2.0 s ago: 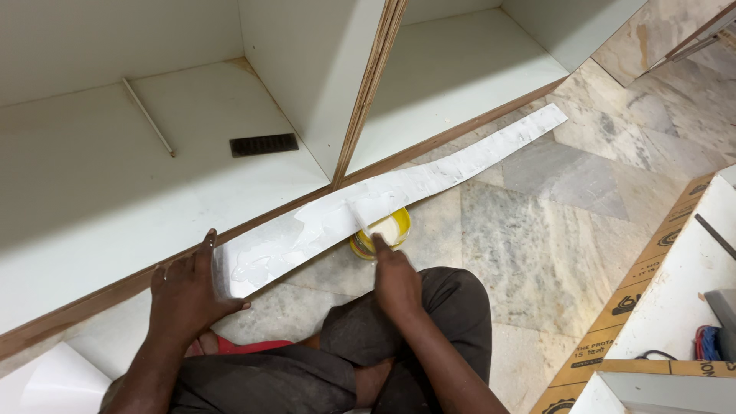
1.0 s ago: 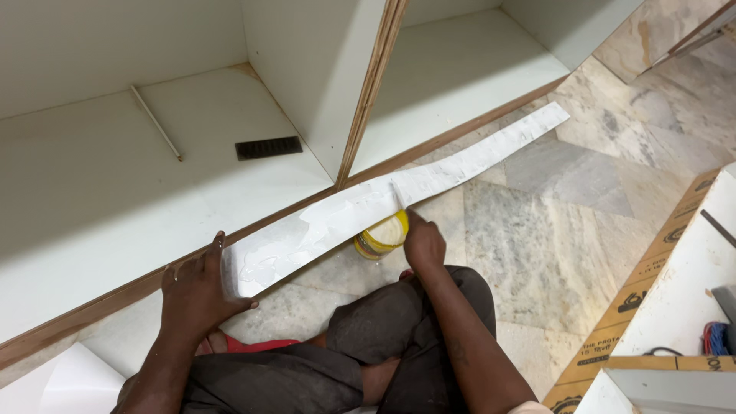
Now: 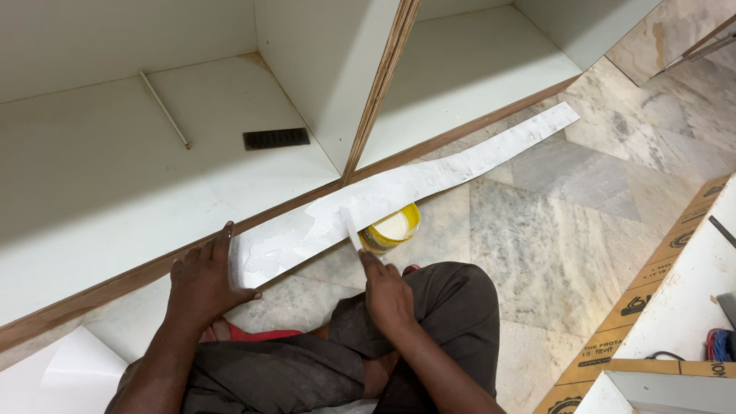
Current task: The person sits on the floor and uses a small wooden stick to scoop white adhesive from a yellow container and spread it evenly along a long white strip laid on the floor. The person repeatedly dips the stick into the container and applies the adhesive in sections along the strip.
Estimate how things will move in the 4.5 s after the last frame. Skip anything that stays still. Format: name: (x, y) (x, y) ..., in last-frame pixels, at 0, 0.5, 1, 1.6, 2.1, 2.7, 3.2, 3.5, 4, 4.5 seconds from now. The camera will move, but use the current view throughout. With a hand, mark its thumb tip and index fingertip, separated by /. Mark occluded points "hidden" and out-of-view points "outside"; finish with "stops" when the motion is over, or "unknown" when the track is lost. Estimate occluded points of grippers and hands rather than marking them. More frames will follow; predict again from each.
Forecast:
small wooden spreading stick: (353, 235) (359, 237) (342, 239) (319, 286) (406, 244) (398, 238) (317, 270) (353, 217) (365, 186) (322, 212)
long white laminate strip: (330, 220) (332, 222) (320, 229) (324, 230) (314, 225) (320, 223) (319, 226) (316, 227) (318, 226) (311, 230)
left hand: (262, 303)/(227, 225) (249, 320)/(231, 234) (239, 315)/(226, 237) (242, 314)/(224, 234) (235, 321)/(211, 240) (241, 316)/(217, 236) (241, 315)/(216, 233) (246, 317)/(217, 231) (245, 314)/(222, 230) (244, 310)/(220, 226)
right hand: (377, 279)/(367, 250) (376, 280)/(376, 249) (340, 263)/(349, 244) (322, 317)/(329, 296) (412, 253)/(402, 249) (404, 247)/(401, 244) (327, 295)/(330, 271) (365, 237)/(363, 222) (385, 187)/(382, 186) (343, 230)/(339, 221)

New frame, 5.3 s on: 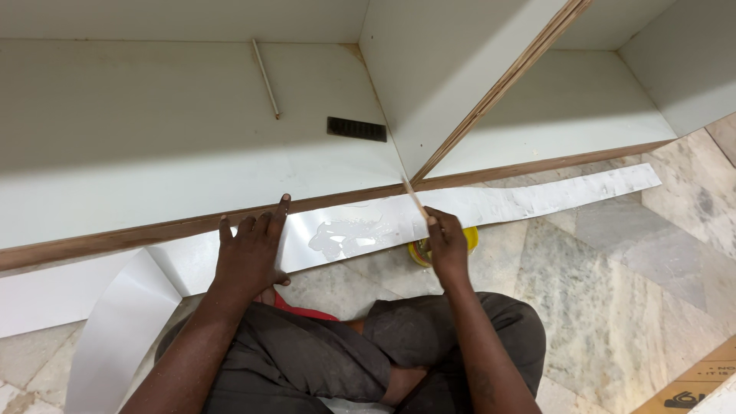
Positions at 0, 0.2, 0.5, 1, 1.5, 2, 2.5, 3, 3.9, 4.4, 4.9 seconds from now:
small wooden spreading stick: (416, 201) (421, 200) (415, 202) (412, 215) (423, 178) (439, 196) (427, 209) (396, 219) (333, 266) (326, 244) (305, 232)
right hand: (427, 219)/(423, 212) (439, 214)/(435, 210) (446, 200)/(434, 205) (443, 213)/(433, 215) (440, 188)/(438, 179) (455, 222)/(450, 205) (438, 238)/(437, 223) (398, 258)/(402, 237) (352, 310)/(350, 286) (333, 288)/(334, 263) (321, 271)/(316, 249)

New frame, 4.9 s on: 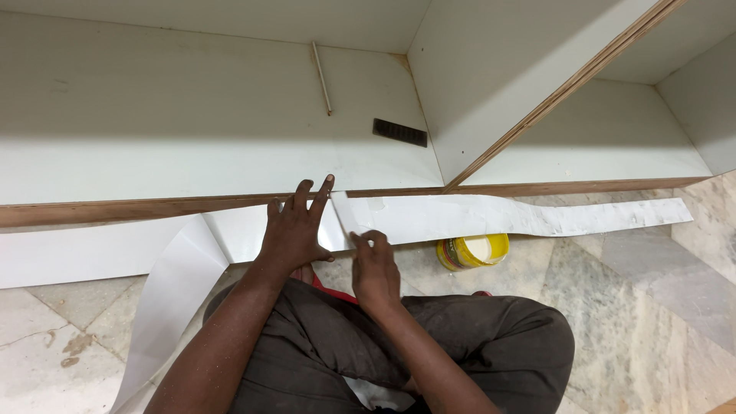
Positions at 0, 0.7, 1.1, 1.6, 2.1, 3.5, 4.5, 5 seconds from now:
small wooden spreading stick: (345, 217) (369, 216) (376, 209) (392, 270) (416, 252) (446, 238) (424, 240) (378, 237)
long white laminate strip: (397, 219) (406, 221) (410, 213) (413, 213) (371, 220) (379, 240) (379, 236) (383, 234)
left hand: (331, 264)/(327, 179) (338, 260)/(337, 177) (343, 254)/(333, 171) (340, 252)/(333, 171) (307, 274)/(286, 195) (326, 286)/(319, 215) (326, 287)/(321, 208) (326, 286)/(322, 202)
right hand: (356, 255)/(353, 234) (374, 251)/(374, 230) (377, 253)/(381, 229) (399, 307)/(403, 280) (428, 289)/(417, 269) (451, 268)/(453, 253) (427, 278)/(429, 258) (375, 293)/(387, 259)

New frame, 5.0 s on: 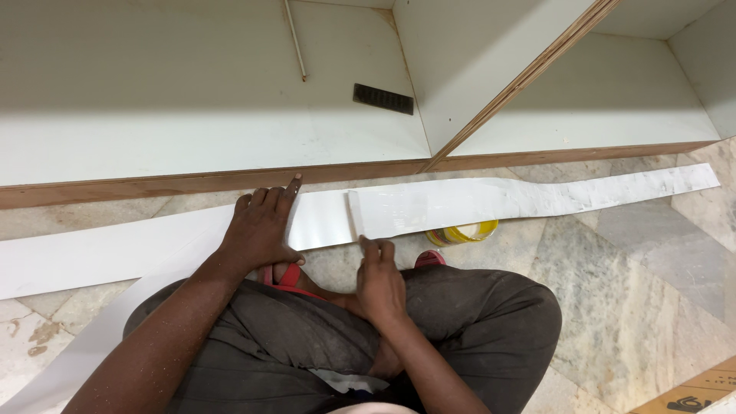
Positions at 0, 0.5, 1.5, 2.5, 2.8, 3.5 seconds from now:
small wooden spreading stick: (357, 216) (325, 220) (401, 277) (401, 225) (400, 208) (420, 179)
right hand: (352, 275)/(365, 239) (335, 254)/(338, 235) (416, 301)/(408, 292) (438, 230)/(432, 231) (425, 233)/(418, 218) (430, 199)/(428, 190)

